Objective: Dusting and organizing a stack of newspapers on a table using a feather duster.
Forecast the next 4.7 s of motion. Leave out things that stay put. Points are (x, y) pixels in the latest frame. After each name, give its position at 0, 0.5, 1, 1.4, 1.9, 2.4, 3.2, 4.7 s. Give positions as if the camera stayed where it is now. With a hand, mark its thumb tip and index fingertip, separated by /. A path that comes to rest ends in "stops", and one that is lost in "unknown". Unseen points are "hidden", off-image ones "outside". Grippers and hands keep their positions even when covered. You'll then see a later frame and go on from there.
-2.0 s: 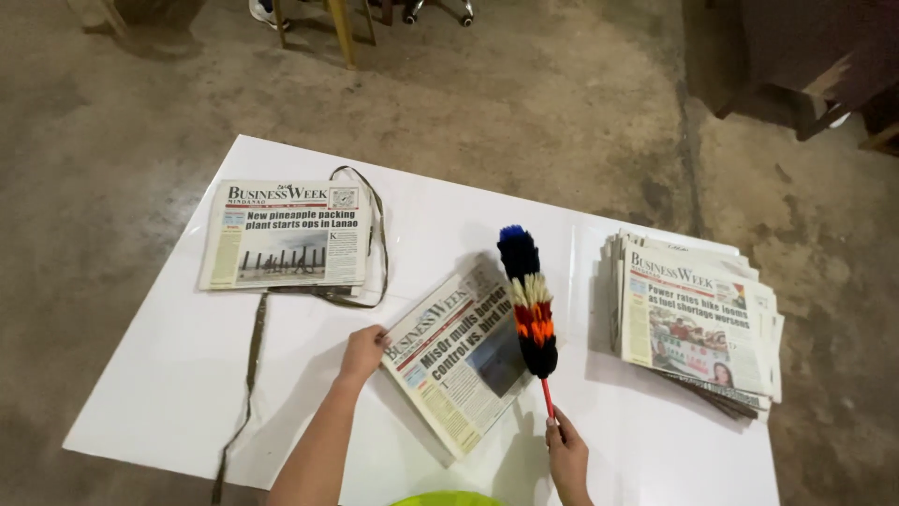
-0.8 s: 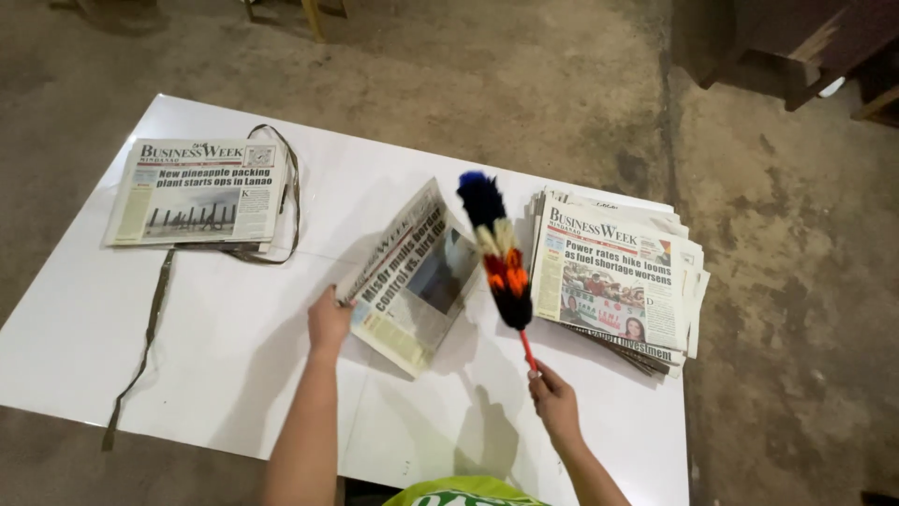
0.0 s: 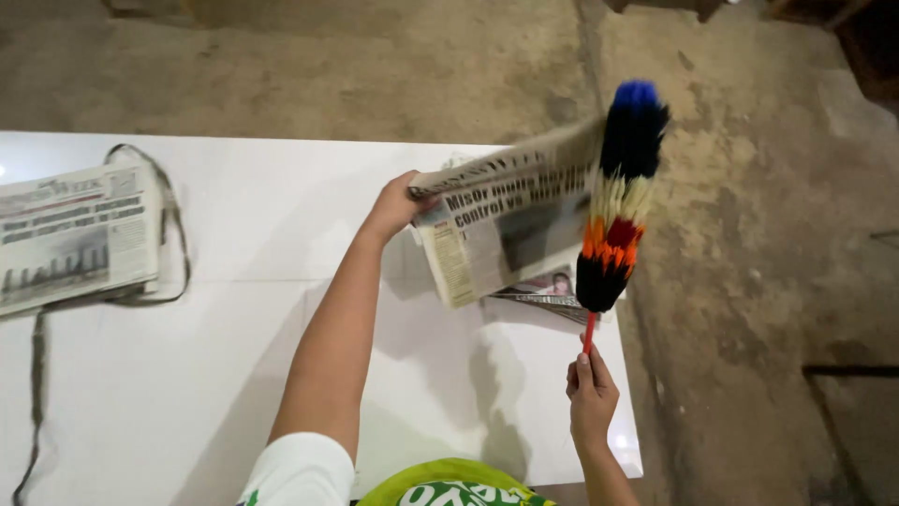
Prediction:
multicolored feather duster: (614, 239) (555, 274) (591, 248) (346, 288) (324, 279) (356, 282) (356, 277) (329, 233)
newspaper with bird flu headline: (513, 218) (547, 245) (540, 249) stops
newspaper with pineapple plant headline: (67, 239) (67, 239) (67, 239) (67, 239) (61, 250) (199, 296) (258, 310) (262, 337)
left hand: (438, 203)/(431, 190) (506, 265)/(510, 233) (455, 256)/(448, 223) (150, 297)/(121, 256) (100, 281)/(98, 285) (202, 333)/(213, 322) (175, 366)/(165, 338) (211, 367)/(232, 351)
right hand: (583, 357)/(581, 339) (573, 378)/(576, 353) (561, 358)/(565, 346) (369, 380)/(355, 395) (343, 366)/(333, 384) (358, 373)/(344, 387) (350, 368)/(340, 378) (293, 379)/(306, 372)

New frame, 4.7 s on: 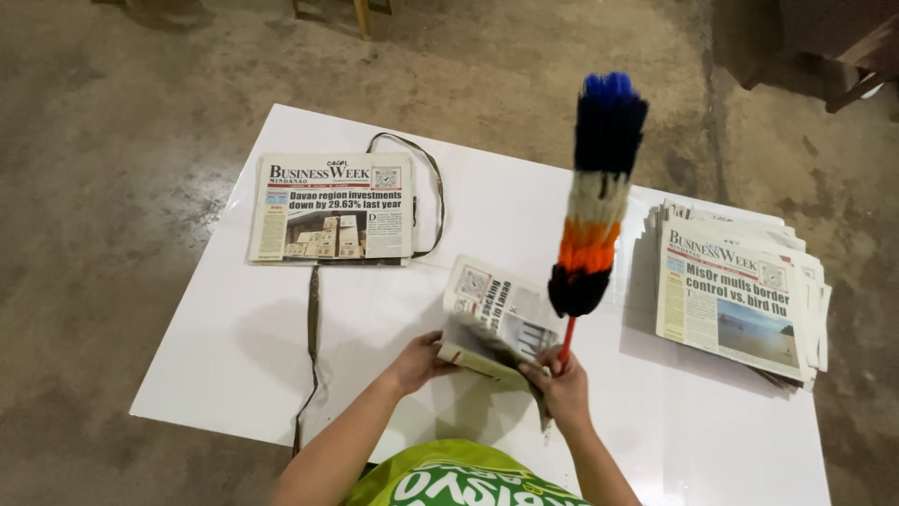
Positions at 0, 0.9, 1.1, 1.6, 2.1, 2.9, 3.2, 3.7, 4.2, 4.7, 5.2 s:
multicolored feather duster: (589, 246) (530, 294) (638, 276) (623, 293) (644, 282) (531, 305) (621, 284) (656, 301) (687, 308) (622, 257) (547, 263)
newspaper with pineapple plant headline: (503, 326) (498, 297) (495, 296) (492, 294) (494, 225) (517, 300) (518, 297) (531, 310) (485, 278) (471, 281) (473, 283)
left hand: (443, 344)/(448, 333) (400, 327)/(403, 324) (398, 325)/(401, 325) (395, 314)/(398, 321) (453, 209)/(452, 203) (476, 386)/(470, 389) (479, 386)/(473, 382) (491, 359)/(474, 364) (358, 278)/(366, 278) (328, 354)/(314, 328) (351, 324)/(324, 306)
right hand: (528, 370)/(543, 366) (568, 377)/(576, 370) (624, 365)/(629, 364) (626, 390)/(631, 376) (621, 387)/(626, 373) (584, 393)/(578, 380) (597, 367)/(605, 366) (596, 373)/(586, 384) (607, 389)/(623, 394) (597, 358)/(603, 354) (575, 363)/(572, 347)

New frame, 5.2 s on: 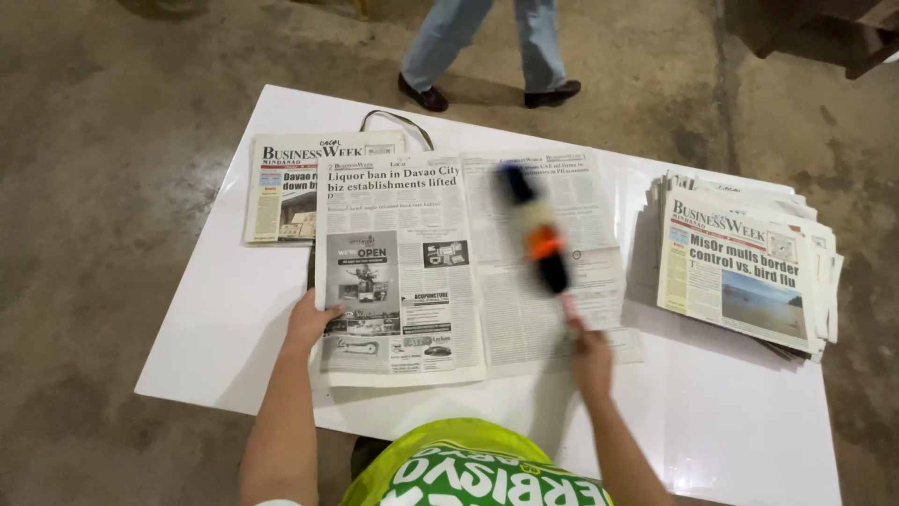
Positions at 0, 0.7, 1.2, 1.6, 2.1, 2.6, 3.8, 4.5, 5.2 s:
multicolored feather duster: (544, 242) (527, 206) (446, 303) (638, 230) (622, 248) (665, 199) (508, 262) (436, 312) (607, 241)
newspaper with pineapple plant headline: (471, 264) (476, 271) (470, 265) (468, 268) (472, 277) (484, 290) (458, 288) (485, 290) (495, 290)
left hand: (348, 307)/(321, 289) (334, 297)/(326, 314) (324, 291)/(318, 310) (323, 292)/(320, 309) (325, 294)/(318, 306) (442, 338)/(442, 315) (300, 259)/(293, 263) (349, 290)/(328, 283) (353, 279)/(350, 280)
right hand: (573, 342)/(570, 326) (560, 310)/(554, 283) (525, 382)/(521, 367) (608, 331)/(622, 345) (636, 358)/(639, 365) (602, 331)/(610, 340) (543, 352)/(537, 361) (532, 378)/(517, 354) (601, 340)/(605, 327)

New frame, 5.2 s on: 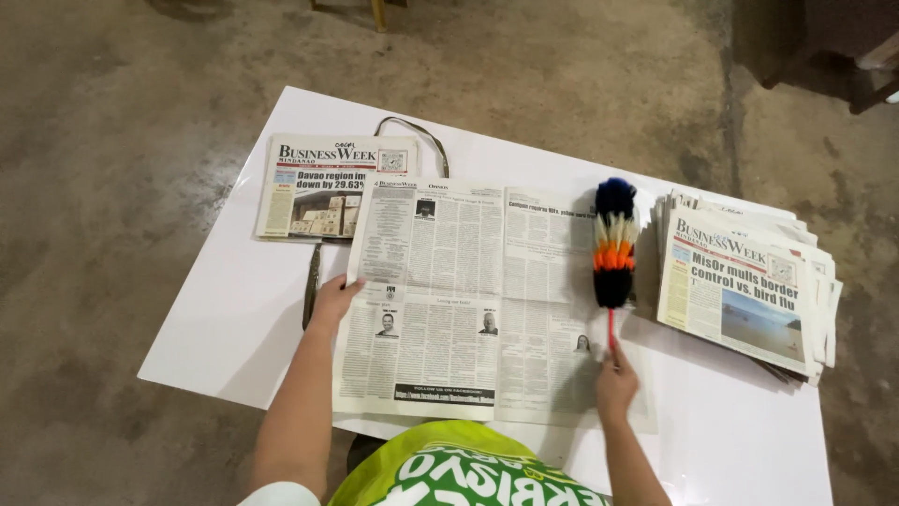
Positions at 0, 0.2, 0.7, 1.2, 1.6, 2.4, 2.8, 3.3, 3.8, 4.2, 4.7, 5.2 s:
multicolored feather duster: (614, 254) (474, 269) (616, 268) (628, 264) (652, 235) (726, 195) (788, 233) (645, 225) (536, 206) (479, 264) (463, 254) (556, 198)
newspaper with pineapple plant headline: (501, 299) (501, 301) (486, 298) (489, 287) (486, 284) (485, 301) (506, 306) (508, 289) (503, 285) (505, 282) (506, 293) (506, 290)
left hand: (362, 284)/(359, 285) (359, 291)/(358, 285) (341, 278)/(343, 272) (344, 278)/(343, 278) (337, 273)/(339, 276) (571, 312)/(566, 256) (491, 271)/(495, 248) (358, 283)/(351, 286) (353, 283)/(351, 286) (351, 282)/(351, 287) (363, 291)/(358, 299) (365, 300)/(355, 305)
right hand: (606, 353)/(610, 340) (525, 362)/(519, 346) (612, 366)/(621, 372) (619, 347)/(631, 369) (634, 339)/(635, 341) (600, 322)/(615, 331) (637, 334)/(657, 353) (635, 324)/(638, 344) (568, 322)/(570, 299) (533, 358)/(525, 345) (532, 340)/(520, 326) (560, 299)/(563, 265)

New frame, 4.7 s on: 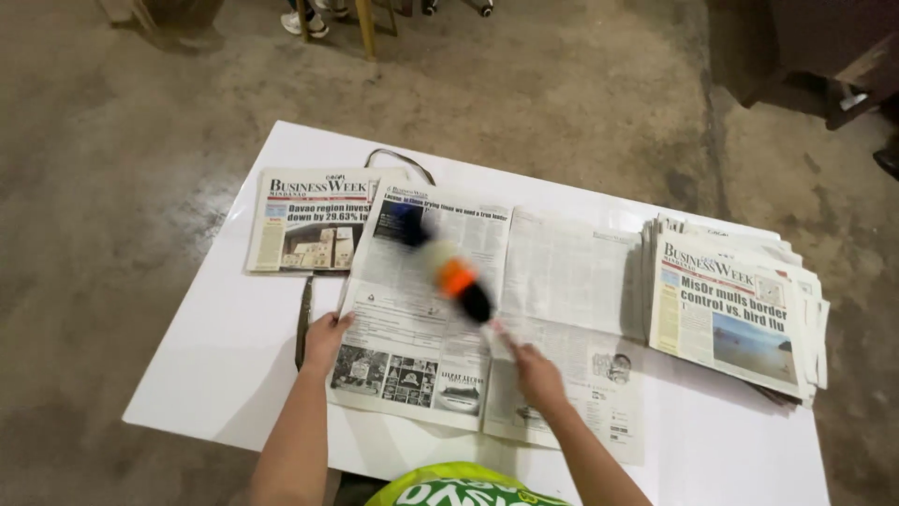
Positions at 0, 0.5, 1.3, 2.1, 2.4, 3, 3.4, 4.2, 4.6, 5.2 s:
multicolored feather duster: (454, 277) (544, 222) (557, 288) (627, 296) (619, 295) (620, 287) (607, 254) (480, 272) (582, 272) (576, 286)
newspaper with pineapple plant headline: (497, 315) (498, 312) (484, 318) (476, 308) (471, 305) (474, 308) (495, 315) (477, 316) (482, 318) (495, 323)
left hand: (354, 316)/(348, 324) (356, 326)/(345, 330) (338, 300)/(332, 305) (325, 305)/(310, 295) (319, 303)/(314, 292) (338, 311)/(330, 298) (378, 315)/(380, 306) (419, 318)/(407, 319) (419, 327)/(402, 306) (438, 311)/(436, 302)
right hand: (524, 363)/(512, 349) (551, 321)/(553, 287) (573, 395)/(572, 366) (618, 380)/(630, 400) (616, 382)/(632, 400) (602, 384)/(616, 393) (556, 362)/(569, 363) (501, 368)/(500, 359) (591, 362)/(591, 344) (592, 379)/(595, 363)

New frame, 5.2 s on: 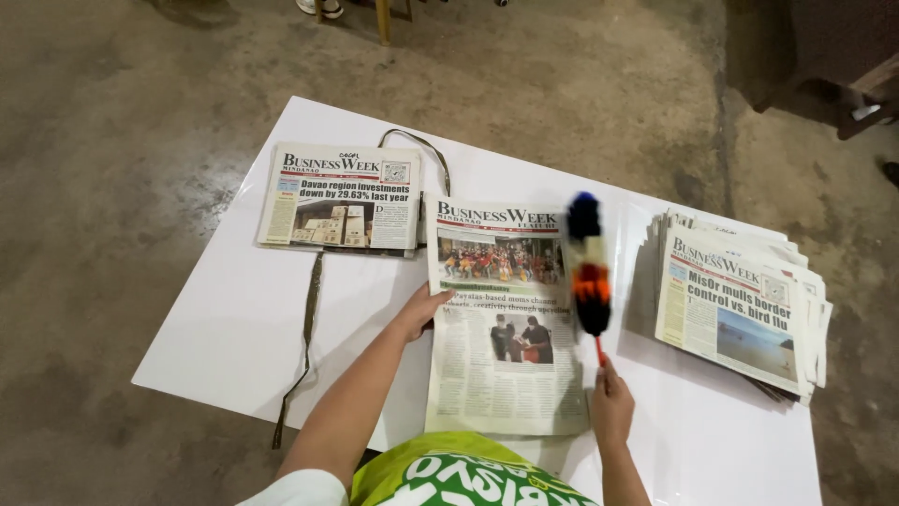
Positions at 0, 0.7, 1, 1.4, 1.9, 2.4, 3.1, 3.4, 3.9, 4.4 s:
multicolored feather duster: (590, 280) (474, 303) (566, 275) (562, 275) (591, 271) (533, 288) (604, 286) (747, 314) (816, 312) (853, 376)
newspaper with pineapple plant headline: (506, 312) (439, 278) (433, 271) (499, 310) (505, 349) (504, 331) (504, 302) (532, 228) (713, 269) (728, 311)
left hand: (451, 296)/(448, 288) (446, 333)/(448, 341) (425, 323)/(414, 313) (490, 379)/(505, 349) (431, 312)/(422, 283) (420, 320)/(420, 326) (445, 302)/(450, 279) (458, 252)/(454, 237) (628, 270)/(623, 255) (656, 310)/(646, 296)
right hand: (600, 372)/(603, 358) (536, 380)/(533, 359) (590, 365)/(594, 347) (586, 365)/(589, 354) (589, 368)/(597, 353) (576, 375)/(578, 359) (595, 385)/(597, 376) (666, 396)/(661, 382) (730, 417)/(731, 395) (809, 456)/(795, 446)

